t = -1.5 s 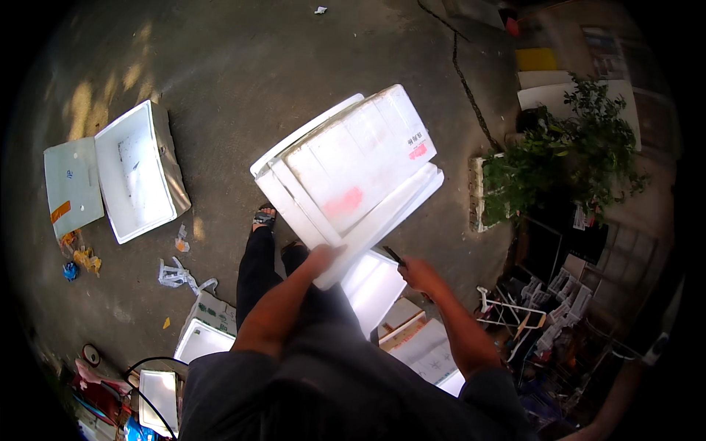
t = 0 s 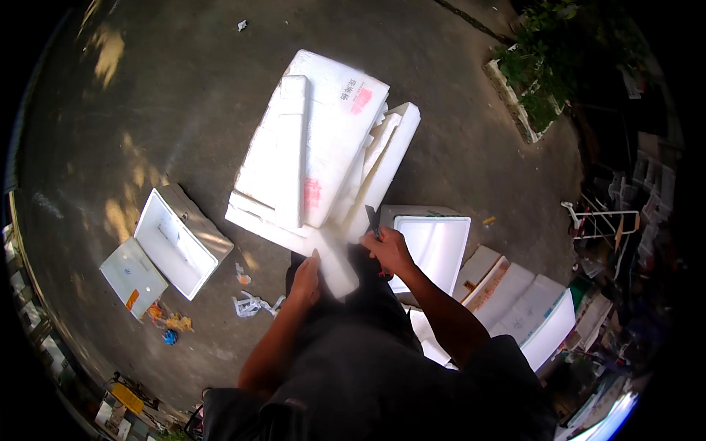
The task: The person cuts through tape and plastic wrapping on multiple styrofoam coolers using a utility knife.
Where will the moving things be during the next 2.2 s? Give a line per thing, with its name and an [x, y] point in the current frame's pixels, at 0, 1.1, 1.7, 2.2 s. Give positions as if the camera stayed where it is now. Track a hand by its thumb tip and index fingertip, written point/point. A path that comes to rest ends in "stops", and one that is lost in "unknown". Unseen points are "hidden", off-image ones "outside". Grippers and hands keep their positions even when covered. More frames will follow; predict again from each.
utility knife: [372, 220] [350, 222] hidden hidden
short white styrofoam piece: [334, 262] [313, 246] stops
left hand: [314, 252]/[326, 259] [295, 196]/[267, 178] stops
right hand: [363, 240]/[369, 243] [357, 232]/[364, 228] [343, 237]/[347, 231] [339, 244]/[345, 239]

